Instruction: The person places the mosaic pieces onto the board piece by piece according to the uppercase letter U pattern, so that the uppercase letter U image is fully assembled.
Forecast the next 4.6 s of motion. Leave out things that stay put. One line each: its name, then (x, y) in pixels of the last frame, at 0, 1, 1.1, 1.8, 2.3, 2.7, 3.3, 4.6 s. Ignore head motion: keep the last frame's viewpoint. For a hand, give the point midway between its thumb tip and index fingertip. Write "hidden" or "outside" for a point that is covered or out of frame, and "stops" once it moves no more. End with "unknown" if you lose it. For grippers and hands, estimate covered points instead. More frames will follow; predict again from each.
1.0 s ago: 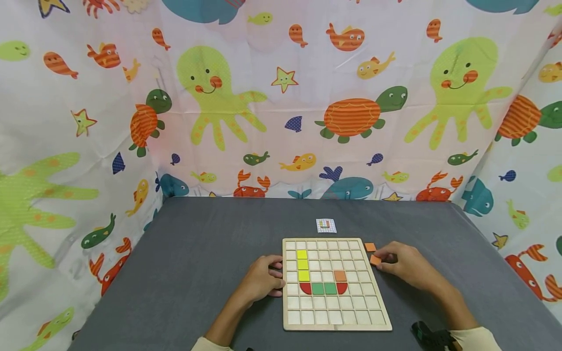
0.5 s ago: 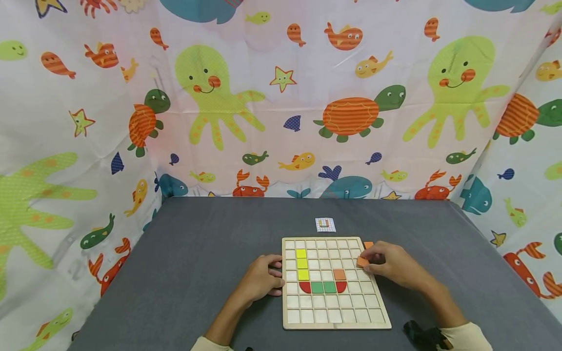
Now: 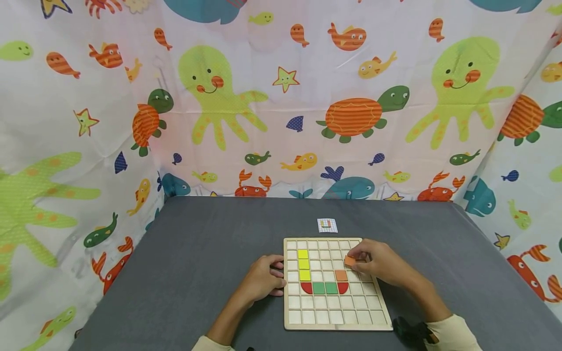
orange square mosaic tile: (350, 261) (339, 263) stops
right hand: (350, 260) (339, 261) (339, 261) (345, 255) (360, 246) (369, 245) stops

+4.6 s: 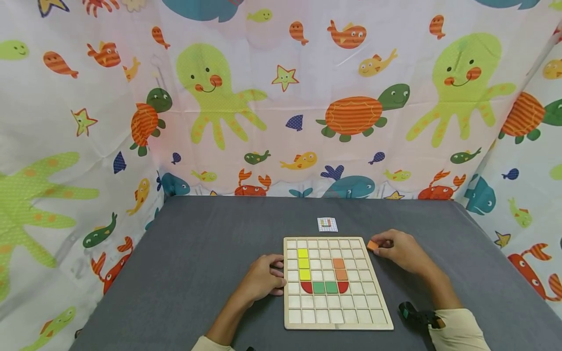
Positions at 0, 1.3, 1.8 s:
orange square mosaic tile: (372, 246) (345, 252) (338, 253)
right hand: (373, 246) (347, 250) (339, 252)

